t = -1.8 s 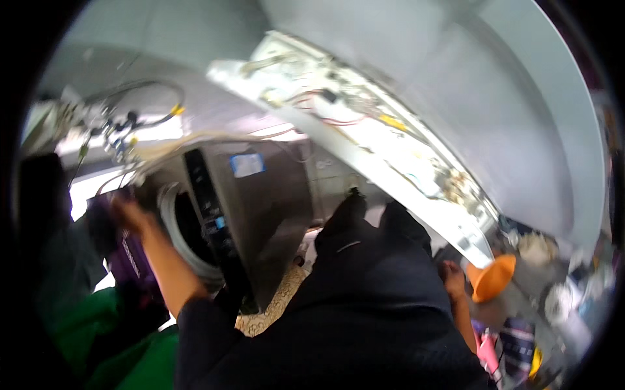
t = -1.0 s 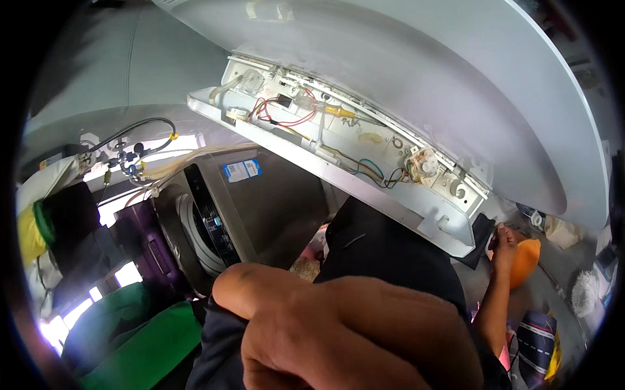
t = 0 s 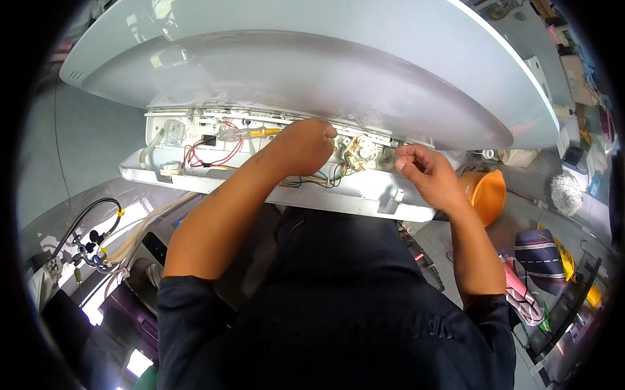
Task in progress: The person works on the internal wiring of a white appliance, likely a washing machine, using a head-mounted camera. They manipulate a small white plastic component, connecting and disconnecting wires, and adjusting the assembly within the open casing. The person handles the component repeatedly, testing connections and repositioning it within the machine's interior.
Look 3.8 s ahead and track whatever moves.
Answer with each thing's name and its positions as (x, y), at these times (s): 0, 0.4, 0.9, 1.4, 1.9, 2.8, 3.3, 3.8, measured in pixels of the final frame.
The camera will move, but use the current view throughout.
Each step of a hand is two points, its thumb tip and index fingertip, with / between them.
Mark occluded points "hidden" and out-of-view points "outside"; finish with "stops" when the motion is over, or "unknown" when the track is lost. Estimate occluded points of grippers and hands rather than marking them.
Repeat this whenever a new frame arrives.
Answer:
round white plastic timer switch with wires: (361, 152) (361, 154) (361, 155) (361, 157) (322, 155) (341, 173) (355, 166) (355, 158)
left hand: (328, 140)/(327, 137) (320, 141)/(325, 140) (341, 163)/(349, 145) (348, 171)/(351, 145) (314, 172)/(318, 145) (329, 192)/(332, 158) (343, 181)/(349, 151) (343, 172)/(350, 146)
right hand: (398, 164)/(399, 156) (376, 162)/(381, 153) (369, 165)/(370, 153) (381, 165)/(379, 152) (435, 169)/(429, 162) (419, 182)/(415, 176) (419, 178)/(417, 168) (377, 180)/(376, 156)

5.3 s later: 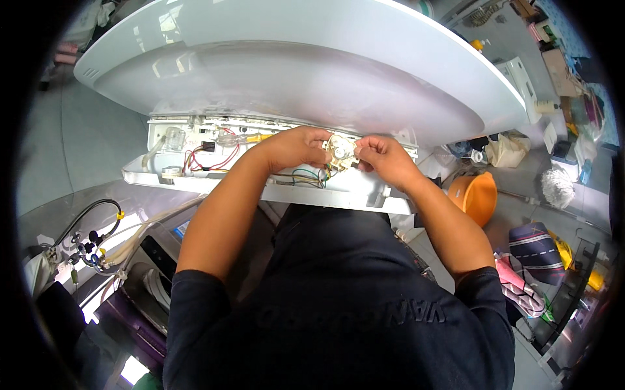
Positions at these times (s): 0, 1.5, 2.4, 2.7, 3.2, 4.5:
round white plastic timer switch with wires: (341, 150) (340, 152) (344, 157) (345, 157) (349, 164) (361, 165)
left hand: (331, 158)/(340, 146) (328, 160)/(335, 142) (334, 172)/(343, 149) (333, 170)/(340, 146) (236, 141)/(237, 139) (239, 182)/(232, 187)
right hand: (354, 150)/(352, 152) (350, 147)/(352, 155) (346, 159)/(344, 154) (346, 159)/(347, 156) (353, 166)/(353, 161) (365, 170)/(366, 162)

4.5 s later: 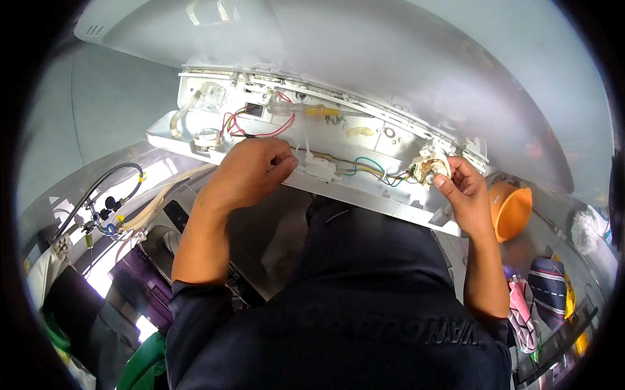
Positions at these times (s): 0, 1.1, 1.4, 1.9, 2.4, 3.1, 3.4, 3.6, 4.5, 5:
yellow and clear handled screwdriver: (320, 111) (320, 111) (320, 111) (320, 111) (320, 111) (321, 111) (317, 110) (300, 110) (232, 106) (229, 106)
small clear plastic cover: (212, 97) (214, 93) (185, 95) (181, 96) (209, 94) stops
left hand: (292, 162)/(282, 164) (223, 107)/(204, 90) (193, 106)/(179, 89) (188, 105)/(171, 91) (217, 106)/(198, 89) (281, 123)/(285, 105) (275, 119)/(279, 104) (254, 123)/(259, 106) (198, 118)/(199, 104) (195, 114)/(199, 100)

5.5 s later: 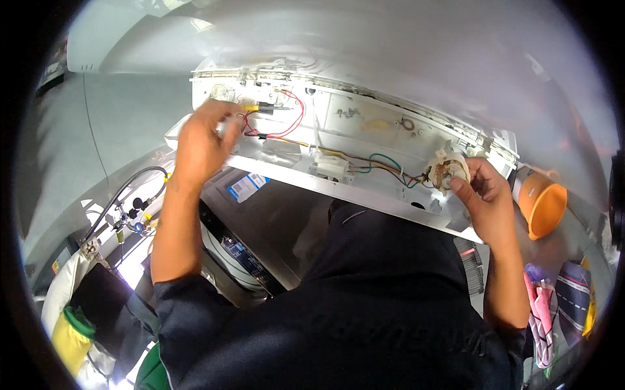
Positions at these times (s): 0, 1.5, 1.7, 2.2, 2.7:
round white plastic timer switch with wires: (447, 171) (444, 153) (447, 154) (443, 156) (441, 157)
left hand: (238, 124)/(237, 112) (334, 176)/(340, 169) (367, 179)/(366, 174) (366, 185)/(366, 174) (365, 183)/(361, 175)
right hand: (452, 182)/(455, 170) (446, 162)/(451, 151) (450, 162)/(455, 153) (445, 162)/(447, 156) (444, 162)/(446, 156)

